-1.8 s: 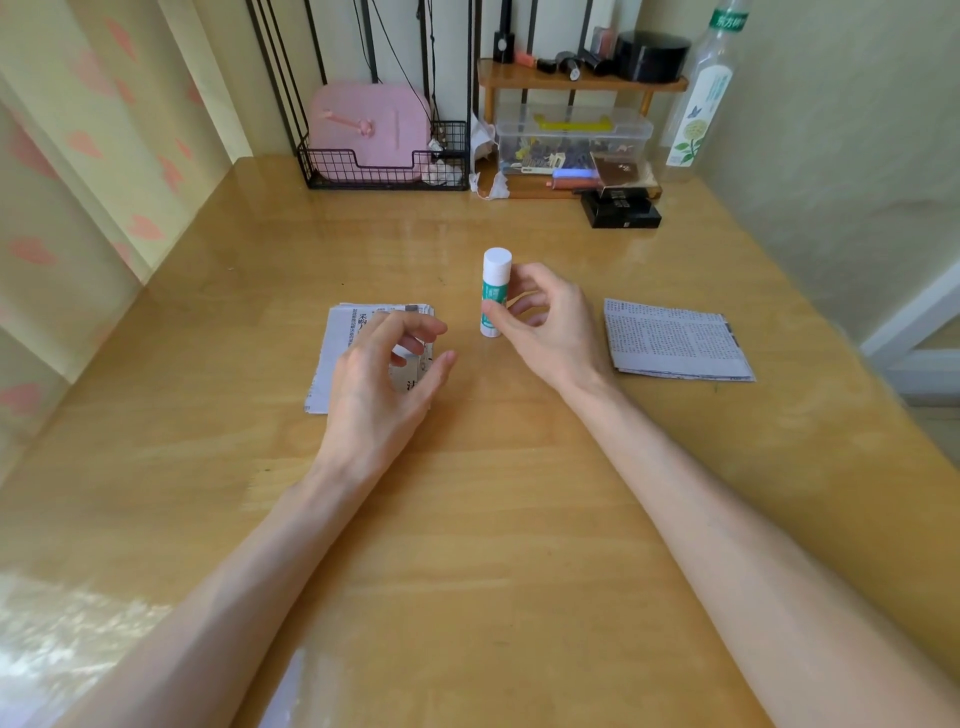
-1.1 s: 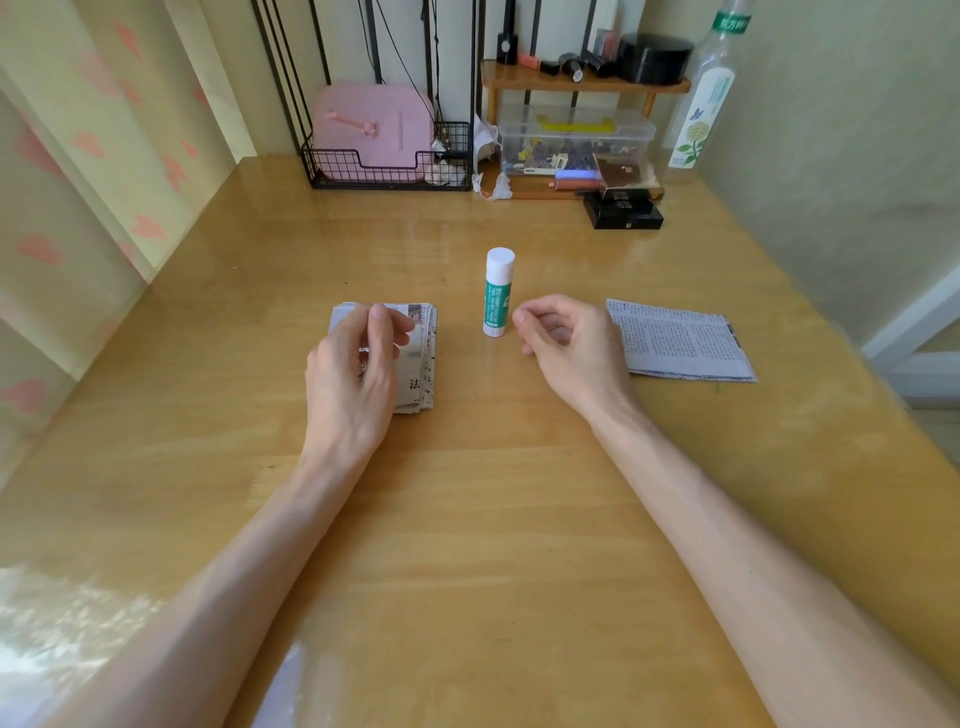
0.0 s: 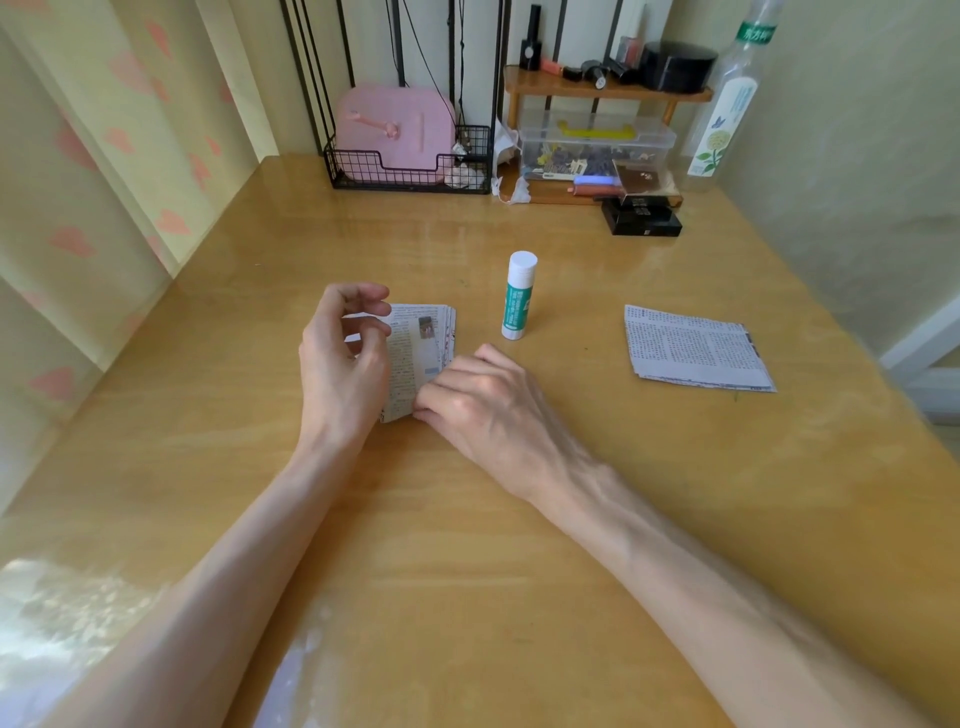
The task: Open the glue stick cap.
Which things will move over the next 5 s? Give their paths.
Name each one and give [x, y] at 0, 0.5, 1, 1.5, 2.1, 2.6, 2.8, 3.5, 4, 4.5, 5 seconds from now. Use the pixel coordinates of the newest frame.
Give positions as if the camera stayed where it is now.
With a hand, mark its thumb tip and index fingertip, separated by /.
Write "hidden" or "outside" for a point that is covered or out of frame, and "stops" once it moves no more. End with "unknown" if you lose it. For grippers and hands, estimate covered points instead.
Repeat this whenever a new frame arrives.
green and white glue stick: [518, 305] [518, 305] [518, 305] [518, 305] [518, 305] [512, 334] [536, 367] [546, 360] [560, 395] [538, 386] [526, 376]
white glue stick cap: [522, 267] [522, 267] [522, 267] [522, 267] [522, 267] [476, 308] [489, 361] [502, 355] [515, 382] [487, 371] [475, 362]
newspaper piece with bold headline: [396, 368] [500, 339] [574, 437] [571, 452] stops
left hand: [359, 326]/[383, 299] [469, 324]/[463, 315] [511, 405]/[513, 377] [517, 431]/[509, 412] [485, 376]/[492, 371] [477, 346]/[465, 277] [499, 367]/[494, 351] [512, 352]/[507, 378] [546, 384]/[521, 379] [502, 335]/[480, 379] [485, 325]/[480, 375]
right hand: [427, 403]/[436, 413] [564, 340]/[566, 335] [605, 379]/[612, 370] [582, 408]/[592, 374] [524, 334]/[554, 292] [502, 350]/[498, 336] [525, 373]/[515, 367] [542, 368]/[543, 339] [529, 407]/[531, 399] [516, 396]/[521, 393] [519, 379]/[530, 358]

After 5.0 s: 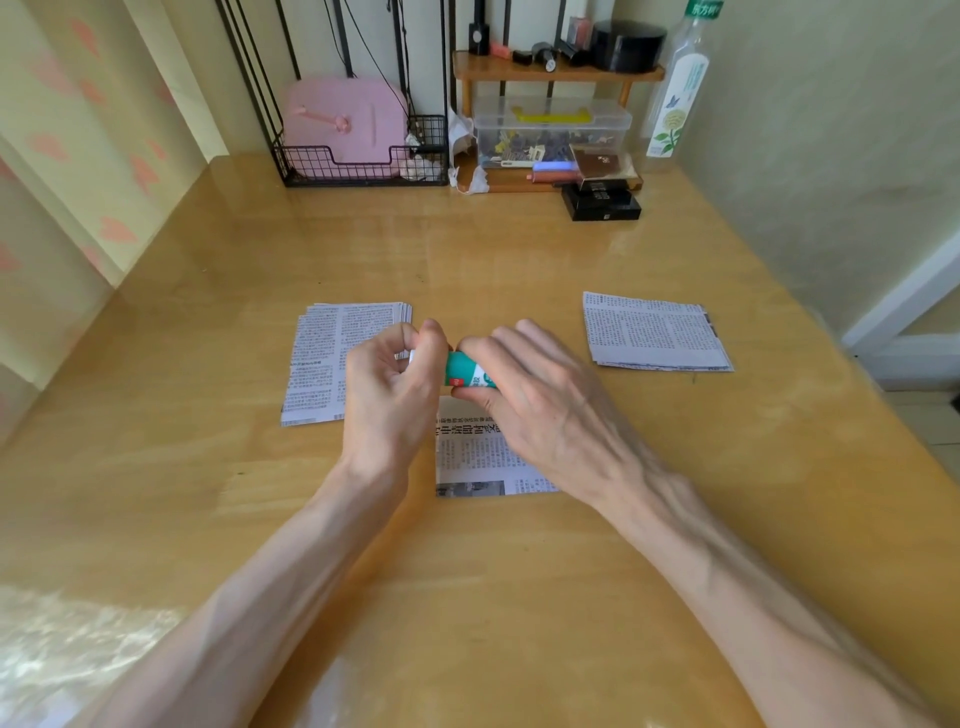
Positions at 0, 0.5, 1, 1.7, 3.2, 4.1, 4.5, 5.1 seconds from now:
green and white glue stick: [474, 371] [508, 387] [480, 380] [485, 352] [484, 386] [472, 393] [473, 402] [476, 394]
white glue stick cap: [414, 360] [448, 373] [464, 341] [487, 296] hidden [540, 364] [547, 374] [546, 365]
left hand: [430, 321]/[425, 373] [493, 333]/[454, 365] [431, 318]/[421, 373] [492, 370]/[481, 320] [506, 384]/[497, 404] [497, 394]/[486, 423] [492, 391]/[496, 442] [501, 394]/[489, 428]
right hand: [467, 375]/[479, 352] [476, 394]/[463, 380] [462, 387]/[470, 369] [489, 347]/[476, 343] [516, 338]/[562, 397] [502, 358]/[554, 404] [505, 358]/[518, 422] [502, 355]/[555, 403]

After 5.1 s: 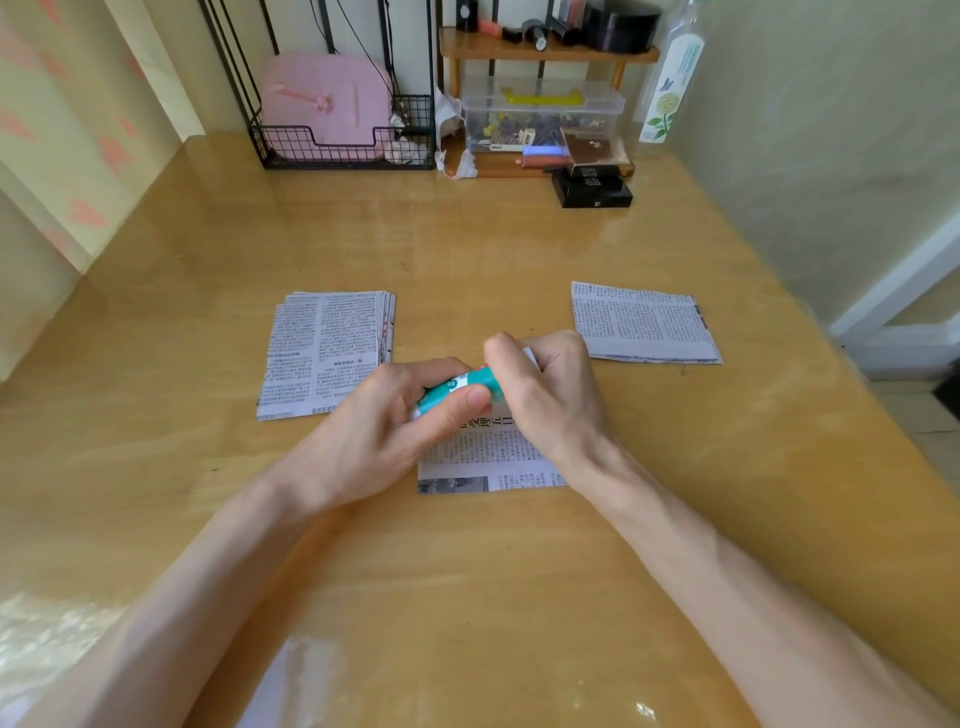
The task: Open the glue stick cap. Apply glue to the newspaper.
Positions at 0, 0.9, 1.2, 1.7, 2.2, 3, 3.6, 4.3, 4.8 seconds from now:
green and white glue stick: [458, 389] [457, 384] [355, 342] [408, 352] [391, 338] [431, 324] [423, 335] stops
white glue stick cap: [530, 359] [530, 357] [727, 278] [515, 336] [470, 297] [461, 294] stops
left hand: [483, 388]/[471, 423] [480, 381]/[466, 419] [380, 330]/[389, 387] [430, 353]/[426, 374] [410, 339]/[409, 325] [423, 321]/[425, 322] [419, 341]/[434, 316] [421, 346]/[435, 312] [424, 346]/[433, 313]
right hand: [486, 347]/[540, 398] [495, 339]/[544, 392] [647, 263]/[650, 310] [506, 354]/[503, 330] [472, 306]/[472, 284] [447, 383]/[463, 352] [475, 365]/[463, 390] [471, 378]/[481, 369] [466, 377]/[466, 371]

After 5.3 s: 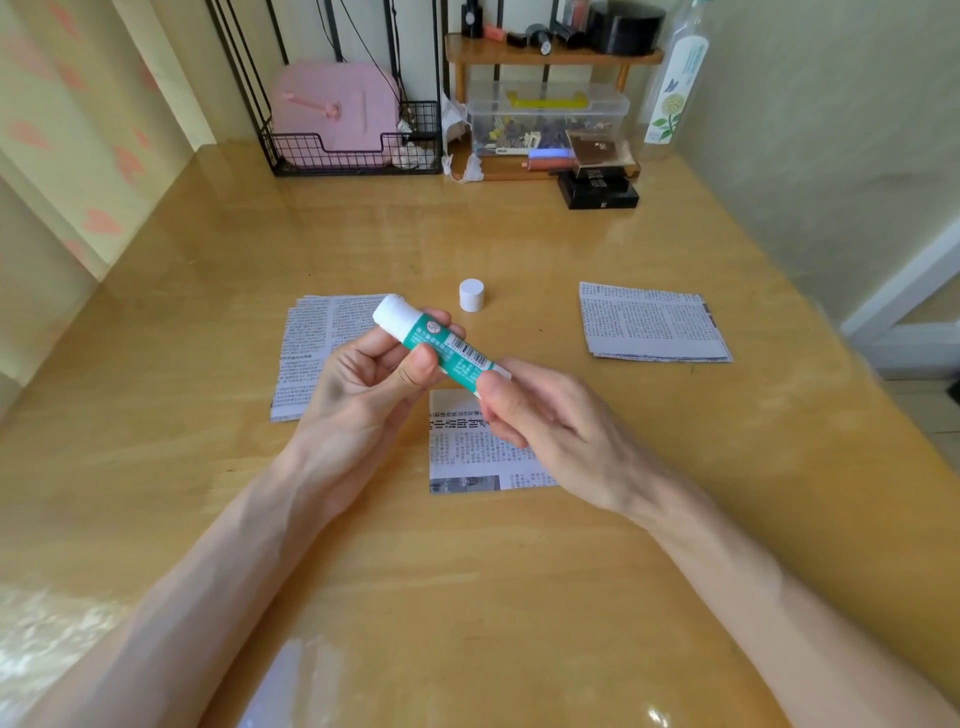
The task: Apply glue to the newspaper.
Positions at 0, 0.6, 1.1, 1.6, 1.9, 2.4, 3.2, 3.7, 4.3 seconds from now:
green and white glue stick: [441, 347] [441, 349] [436, 342] [441, 353] [437, 343] [440, 337] [447, 342] [551, 316] [490, 354]
left hand: [435, 347]/[453, 321] [443, 356]/[453, 328] [438, 353]/[442, 320] [442, 361]/[453, 329] [441, 356]/[448, 328] [437, 354]/[450, 315] [453, 362]/[457, 319] [409, 384]/[417, 348] [464, 480]/[459, 392]
right hand: [484, 380]/[504, 426] [481, 385]/[488, 412] [476, 395]/[494, 361] [501, 356]/[497, 427] [483, 380]/[486, 387] [480, 366]/[479, 342] [484, 358]/[457, 360] [561, 304]/[545, 313] [483, 358]/[495, 359]

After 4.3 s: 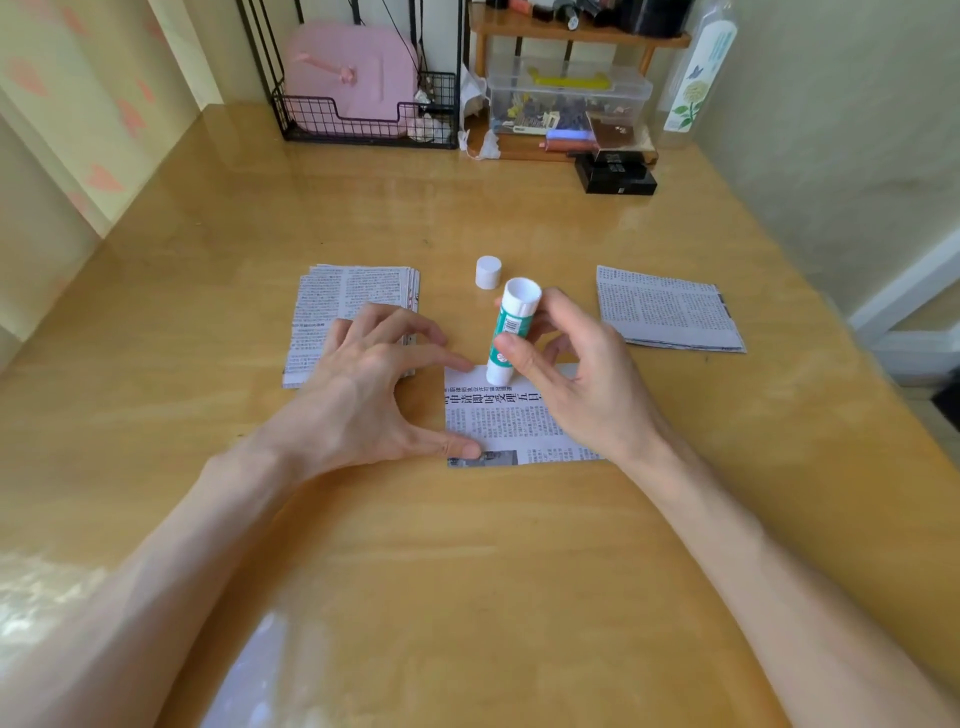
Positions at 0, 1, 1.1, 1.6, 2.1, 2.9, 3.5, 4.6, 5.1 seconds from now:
green and white glue stick: [511, 330] [470, 330] [473, 331] [514, 287] [468, 351] [507, 297] [480, 358] [494, 328] [474, 371]
left hand: [482, 454]/[475, 368] [491, 425]/[451, 355] [490, 426]/[453, 358] [493, 423]/[446, 332] [492, 421]/[443, 336] [491, 422]/[445, 322] [498, 433]/[452, 341] [497, 431]/[447, 332] [502, 440]/[455, 333]
right hand: [505, 333]/[516, 336] [459, 347]/[468, 327] [461, 350]/[470, 324] [502, 308]/[501, 281] [464, 367]/[464, 348] [493, 316]/[497, 286] [466, 374]/[475, 353] [481, 347]/[486, 320] [467, 391]/[473, 371]

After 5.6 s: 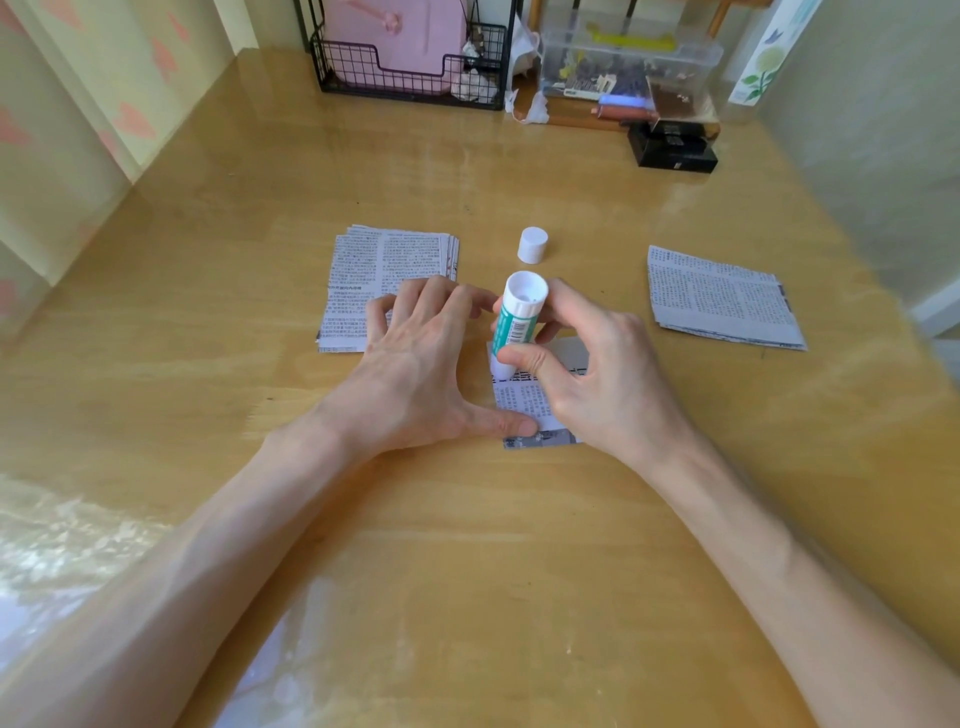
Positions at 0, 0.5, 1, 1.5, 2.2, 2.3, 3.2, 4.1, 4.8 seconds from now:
green and white glue stick: [514, 326] [509, 297] [533, 341] [513, 312] [541, 296] [533, 300] [561, 297] [647, 293] [641, 278]
left hand: [544, 427]/[498, 308] [544, 429]/[489, 307] [545, 429]/[490, 310] [542, 429]/[490, 316] [541, 429]/[497, 343] [540, 424]/[497, 350] [532, 415]/[497, 339] stops
right hand: [503, 346]/[507, 317] [497, 319]/[513, 299] [521, 366]/[527, 340] [498, 332]/[513, 312] [524, 312]/[536, 285] [516, 315]/[531, 295] [541, 311]/[567, 296] [626, 307]/[648, 291] [621, 286]/[632, 268]

